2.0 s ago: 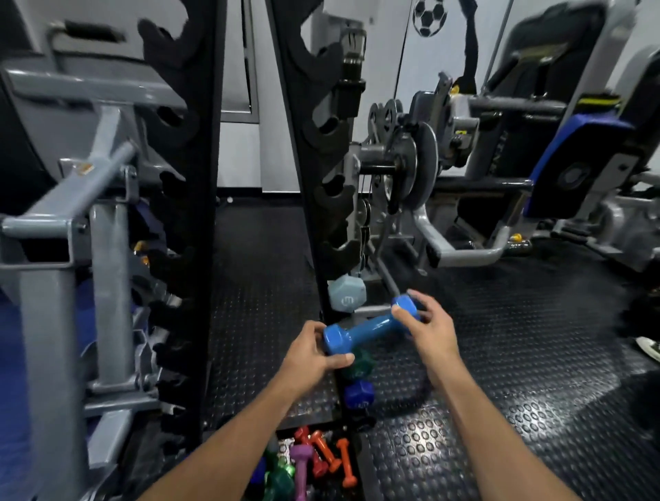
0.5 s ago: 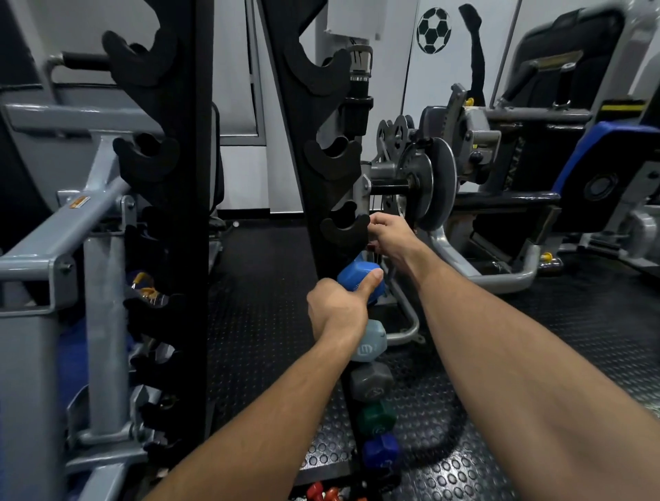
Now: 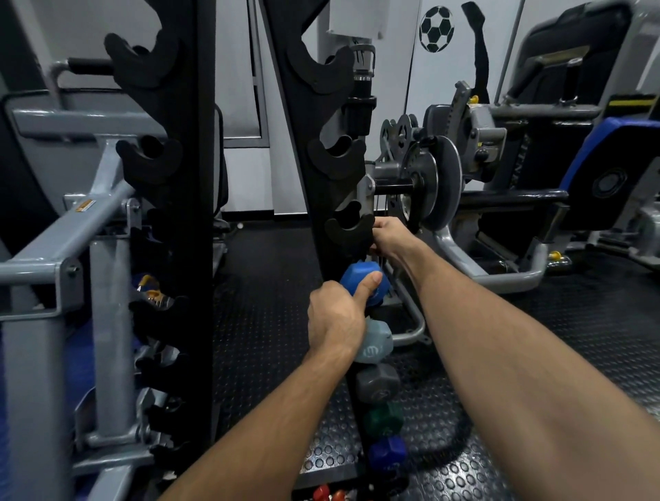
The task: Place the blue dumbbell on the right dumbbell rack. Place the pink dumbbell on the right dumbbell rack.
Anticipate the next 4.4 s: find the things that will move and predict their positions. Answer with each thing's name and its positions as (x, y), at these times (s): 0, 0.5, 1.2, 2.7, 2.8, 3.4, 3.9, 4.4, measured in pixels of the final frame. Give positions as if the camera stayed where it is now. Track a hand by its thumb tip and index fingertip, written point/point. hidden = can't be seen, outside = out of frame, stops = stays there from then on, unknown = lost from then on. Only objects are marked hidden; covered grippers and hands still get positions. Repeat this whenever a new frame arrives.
pink dumbbell: outside outside outside outside outside (377, 479) (405, 408) (416, 297)
left hand: (378, 268)/(350, 298) (357, 313)/(331, 329) outside outside/(344, 490) outside/(342, 484) (354, 487)/(361, 429) (390, 465)/(377, 376) (422, 365)/(393, 298)
right hand: (364, 239)/(360, 239) (406, 259)/(398, 248) outside outside outside (401, 484)/(406, 474) (426, 391)/(429, 380) (425, 261)/(421, 254)

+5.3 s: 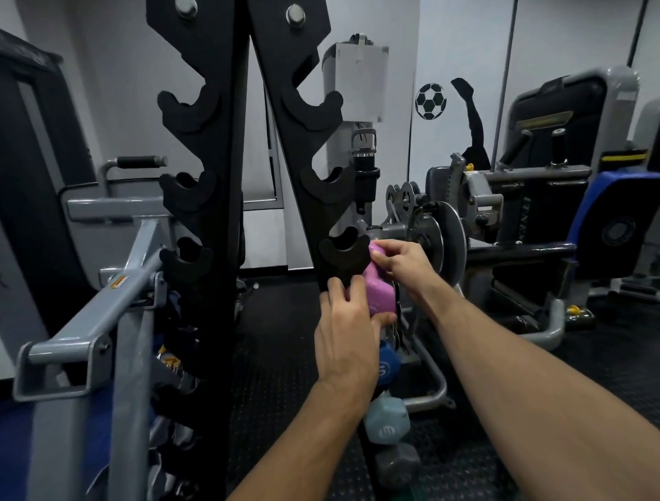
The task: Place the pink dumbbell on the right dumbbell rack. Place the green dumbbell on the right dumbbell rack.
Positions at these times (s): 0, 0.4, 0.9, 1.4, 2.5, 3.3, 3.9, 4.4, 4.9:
left hand: (394, 311)/(359, 276) (391, 313)/(366, 276) (364, 324)/(371, 280) (371, 325)/(366, 280) (365, 358)/(354, 309) outside outside outside outside
right hand: (372, 258)/(366, 247) (365, 259)/(360, 251) (366, 270)/(357, 261) (369, 270)/(356, 261) (390, 309)/(388, 296) outside outside outside outside

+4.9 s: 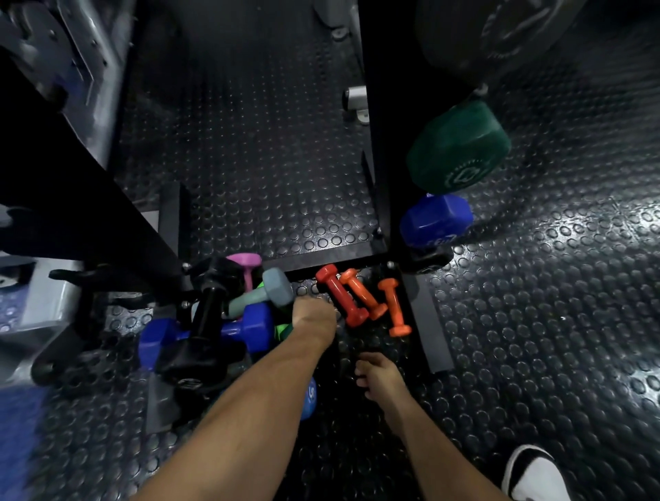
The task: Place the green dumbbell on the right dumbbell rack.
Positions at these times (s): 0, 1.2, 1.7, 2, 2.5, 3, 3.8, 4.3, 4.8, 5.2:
bright green dumbbell: (284, 332) (325, 314) (302, 307) (317, 285) (350, 278) hidden hidden hidden hidden hidden
left hand: (323, 316)/(323, 306) (335, 335)/(330, 303) (304, 323)/(313, 291) (329, 295)/(317, 262) (344, 270)/(310, 242) (415, 182)/(354, 102) unknown
right hand: (359, 367)/(356, 359) (351, 405)/(341, 343) (354, 381)/(345, 338) (353, 301)/(342, 299) (397, 274)/(384, 270) outside/(643, 81) unknown

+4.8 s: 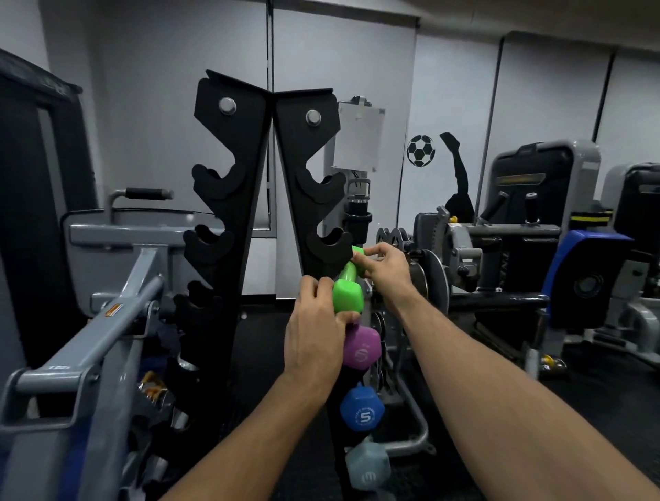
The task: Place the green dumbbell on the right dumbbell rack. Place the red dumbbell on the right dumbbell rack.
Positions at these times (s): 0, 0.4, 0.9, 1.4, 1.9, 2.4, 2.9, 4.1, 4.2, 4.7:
left hand: (359, 309)/(337, 285) (366, 297)/(341, 272) (364, 304)/(346, 270) (341, 367)/(318, 324) (336, 469)/(309, 424) outside outside outside outside outside
right hand: (350, 255)/(361, 257) (342, 269)/(347, 271) (345, 270)/(346, 269) (388, 301)/(387, 286) (379, 483)/(395, 439) outside outside outside outside outside

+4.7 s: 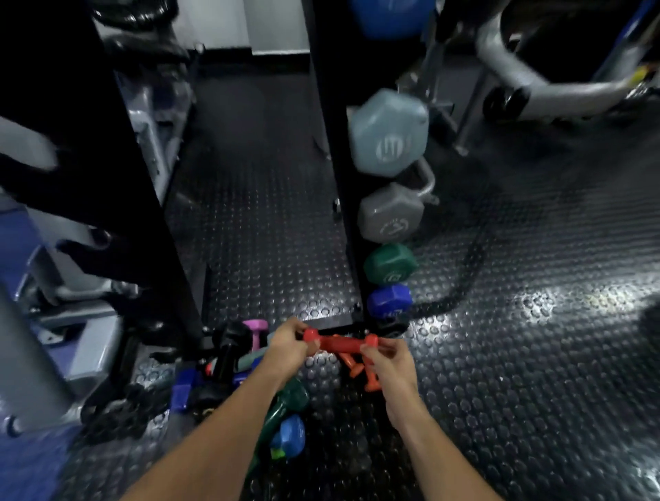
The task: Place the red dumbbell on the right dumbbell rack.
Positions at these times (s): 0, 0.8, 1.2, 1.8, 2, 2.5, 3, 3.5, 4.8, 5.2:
red dumbbell: (341, 344) (365, 203) outside hidden hidden hidden hidden hidden hidden hidden
left hand: (315, 346)/(312, 335) (310, 202)/(309, 174) outside unknown
right hand: (362, 348)/(371, 342) (425, 261)/(408, 199) outside unknown

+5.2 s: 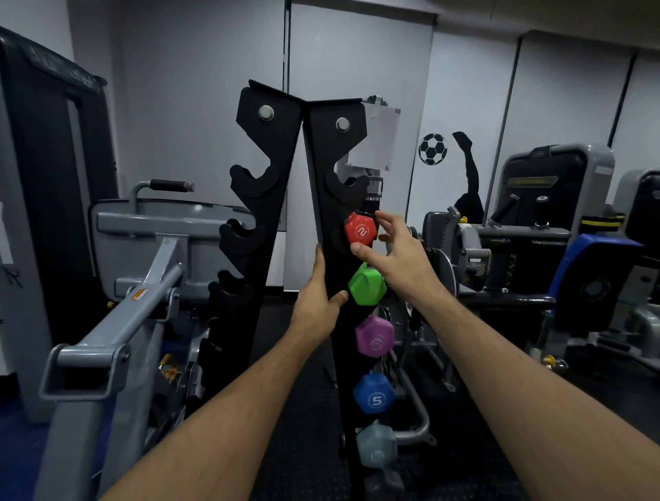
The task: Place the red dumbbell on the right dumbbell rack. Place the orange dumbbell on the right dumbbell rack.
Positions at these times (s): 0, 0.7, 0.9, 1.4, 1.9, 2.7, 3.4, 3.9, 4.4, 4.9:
orange dumbbell: hidden outside outside outside outside outside outside outside (358, 381) (393, 231)
left hand: (345, 292)/(322, 238) (338, 412)/(317, 382) (337, 481)/(317, 455) outside outside outside outside outside/(329, 486) (331, 380)/(329, 360) (334, 235)/(324, 224)
right hand: (350, 246)/(376, 213) (378, 458)/(416, 407) outside/(417, 500) outside outside outside outside outside/(373, 499) (389, 398)/(381, 367) (402, 255)/(412, 240)

